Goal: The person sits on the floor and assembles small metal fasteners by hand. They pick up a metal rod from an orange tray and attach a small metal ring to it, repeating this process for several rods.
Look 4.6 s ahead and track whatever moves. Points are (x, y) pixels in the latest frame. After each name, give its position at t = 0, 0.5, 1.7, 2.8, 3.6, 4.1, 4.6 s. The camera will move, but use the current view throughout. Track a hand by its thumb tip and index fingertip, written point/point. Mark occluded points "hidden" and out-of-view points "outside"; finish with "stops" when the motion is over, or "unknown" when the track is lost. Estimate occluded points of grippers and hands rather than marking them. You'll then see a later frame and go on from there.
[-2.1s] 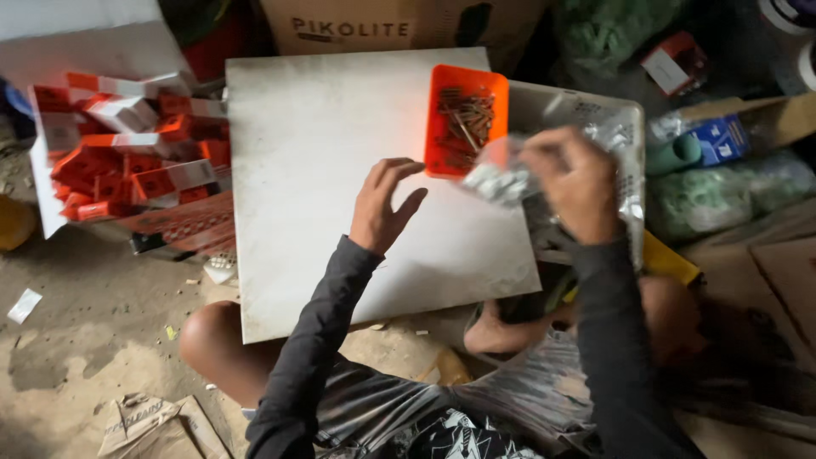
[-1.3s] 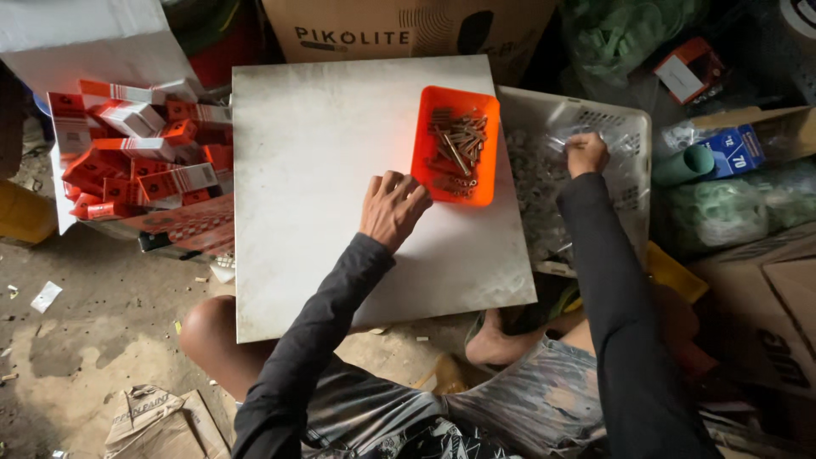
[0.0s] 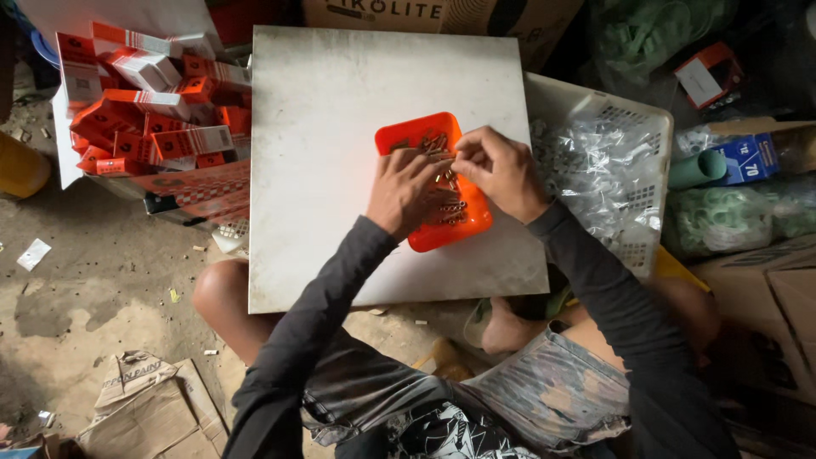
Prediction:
metal sleeve tube: (446, 161) (463, 168) (559, 140) hidden hidden hidden hidden
left hand: (452, 193)/(450, 166) (434, 178)/(425, 172) (416, 176)/(410, 171) (404, 181)/(408, 177) (401, 171)/(399, 160) stops
right hand: (457, 165)/(460, 146) (475, 166)/(477, 144) (574, 145)/(576, 138) (446, 180)/(459, 183) (440, 183)/(451, 182) (425, 179)/(430, 173) (432, 157)/(423, 143)

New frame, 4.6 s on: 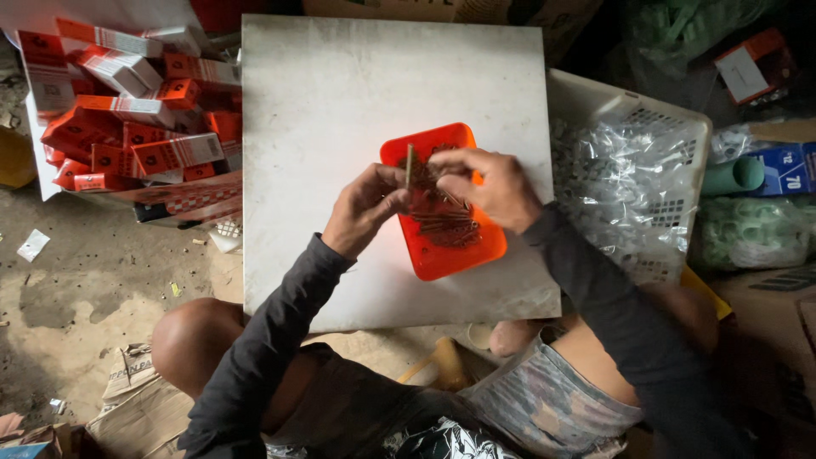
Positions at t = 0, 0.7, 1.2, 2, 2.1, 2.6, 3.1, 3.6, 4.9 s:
threaded metal rod: (409, 170) (447, 197) (450, 198) (442, 193) (443, 194) (445, 192) (442, 193) (456, 192) (434, 197)
metal sleeve tube: hidden (476, 171) (481, 169) (478, 174) (484, 173) (479, 179) (460, 186) (458, 190) (427, 196)
left hand: (410, 194)/(408, 180) (432, 219)/(433, 211) (433, 221)/(435, 213) (427, 212)/(425, 201) (425, 209)/(426, 198) (421, 201)/(428, 193) (430, 201)/(434, 190) (449, 222)/(444, 187) (412, 199)/(412, 191)
right hand: (439, 181)/(431, 163) (481, 172)/(484, 151) (487, 165)/(496, 151) (473, 184)/(484, 150) (470, 185)/(480, 155) (463, 192)/(471, 162) (457, 195)/(465, 170) (460, 186)/(465, 161) (463, 203)/(462, 194)

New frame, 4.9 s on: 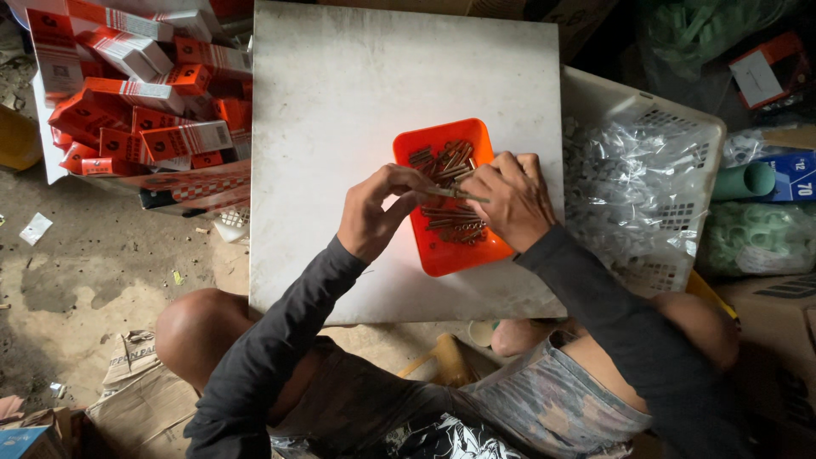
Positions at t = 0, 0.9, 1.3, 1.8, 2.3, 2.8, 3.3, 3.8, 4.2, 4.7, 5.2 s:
threaded metal rod: (447, 193) (454, 192) (444, 192) (441, 175) (448, 182) (445, 179) (440, 175) (445, 181) (441, 177) (423, 160) (431, 172)
metal sleeve tube: (440, 191) (441, 188) (435, 187) (425, 176) (431, 183) (428, 180) (424, 176) (427, 181) (423, 177) (404, 163) (414, 173)
left hand: (425, 193)/(425, 186) (423, 189)/(431, 179) (419, 181)/(424, 172) (409, 177)/(406, 172) (414, 186)/(411, 177) (412, 182)/(408, 173) (406, 180)/(402, 172) (409, 182)/(405, 175) (406, 178)/(403, 172) (383, 167)/(381, 159) (390, 176)/(389, 167)
right hand: (472, 199)/(473, 190) (465, 203)/(466, 202) (448, 204)/(459, 204) (474, 184)/(475, 179) (473, 203)/(480, 198) (464, 216)/(473, 210) (459, 213)/(469, 211) (460, 220)/(472, 215) (455, 224)/(463, 219) (487, 184)/(489, 179) (496, 185)/(504, 179)

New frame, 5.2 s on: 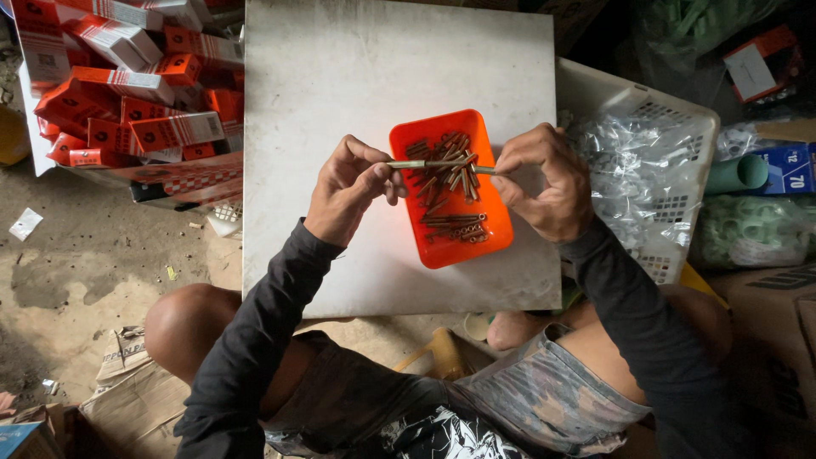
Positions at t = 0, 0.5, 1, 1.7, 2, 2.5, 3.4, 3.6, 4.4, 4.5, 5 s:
threaded metal rod: (425, 163) (430, 171) (430, 177) (419, 171) (425, 158) (435, 159) (435, 162) (438, 164) (447, 201) (446, 203) (448, 197)
short metal sleeve: (485, 170) (484, 170) (473, 163) (466, 175) (478, 166) (486, 156) (486, 159) (484, 163) (447, 201) (442, 204) (434, 201)
left hand: (383, 168)/(382, 159) (390, 173)/(391, 165) (421, 186)/(416, 182) (391, 167)/(389, 157) (387, 160)/(384, 151) (393, 167)/(390, 159) (393, 167)/(389, 158) (396, 169)/(394, 161) (452, 219)/(452, 179) (451, 214)/(449, 193) (446, 209)/(442, 191)
right hand: (489, 176)/(497, 170) (489, 176)/(499, 167) (480, 167)/(482, 159) (470, 180)/(476, 167) (484, 170)/(490, 161) (490, 161)/(501, 153) (491, 164)/(499, 153) (484, 167)/(493, 157) (460, 203)/(475, 189) (459, 207)/(473, 189) (468, 196)/(475, 187)

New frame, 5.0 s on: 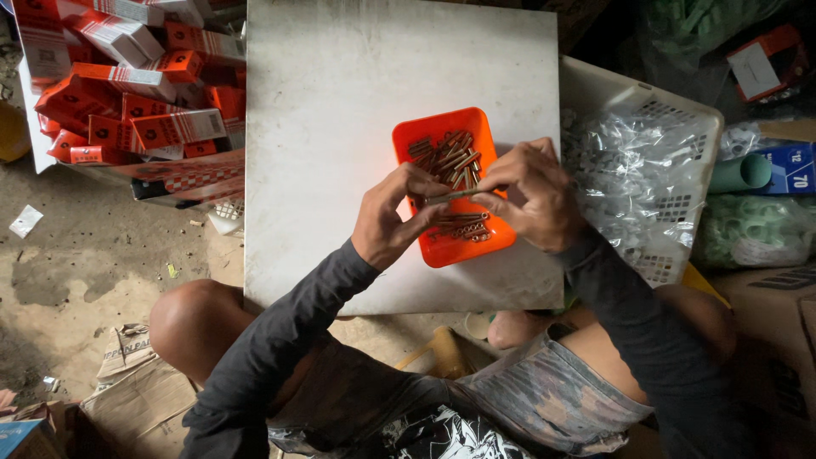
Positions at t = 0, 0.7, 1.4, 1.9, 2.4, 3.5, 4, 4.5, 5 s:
threaded metal rod: (451, 196) (455, 175) (439, 159) (448, 161) (451, 164) (461, 173) (461, 193) (451, 170) (448, 172)
short metal sleeve: (437, 200) (443, 176) (416, 163) (426, 165) (428, 168) (441, 176) hidden hidden hidden
metal sleeve tube: hidden hidden (456, 174) (506, 148) (512, 151) (490, 169) (464, 192) (442, 172) (441, 175)
left hand: (449, 208)/(445, 190) (429, 185)/(422, 174) (407, 172)/(401, 163) (417, 173)/(408, 163) (420, 176)/(414, 165) (434, 183)/(431, 168) (449, 198)/(447, 189) (426, 182)/(425, 177) (425, 183)/(425, 180)
right hand: (471, 196)/(479, 186) (478, 186)/(484, 160) (449, 178)/(451, 169) (502, 158)/(506, 141) (509, 156)/(510, 145) (479, 177)/(483, 161) (451, 203)/(455, 188) (475, 200)/(480, 196) (467, 191)/(477, 196)

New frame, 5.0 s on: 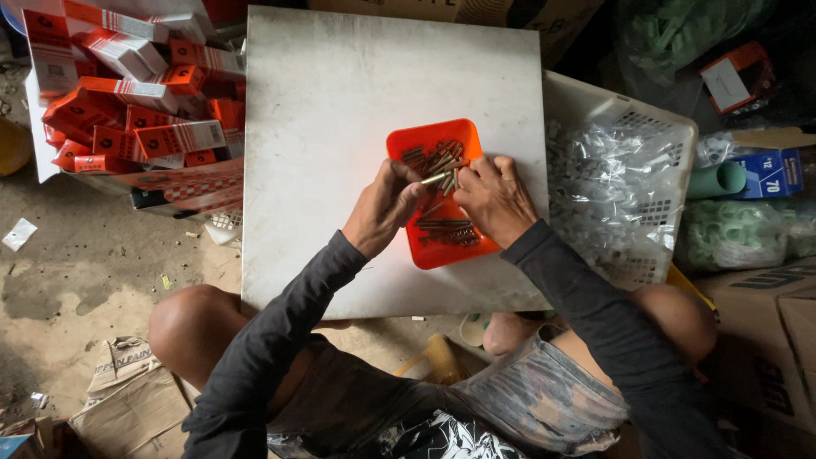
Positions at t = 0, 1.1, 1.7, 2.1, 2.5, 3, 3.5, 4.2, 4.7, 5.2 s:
threaded metal rod: (440, 176) (442, 186) (442, 186) (441, 185) (445, 188) (444, 192) (446, 193) stops
metal sleeve tube: (433, 179) (438, 187) (438, 188) (437, 187) (441, 189) (442, 192) (444, 193) stops
left hand: (418, 187)/(418, 185) (425, 194)/(423, 190) (424, 195)/(427, 194) (422, 194)/(425, 195) (426, 196)/(428, 197) (427, 199)/(426, 196) (428, 200)/(426, 197) stops
right hand: (459, 196)/(468, 200) (454, 189)/(458, 182) (473, 209)/(480, 207) (472, 211)/(476, 211) (463, 188)/(464, 177) (461, 190)/(463, 178) (463, 192)/(462, 182) stops

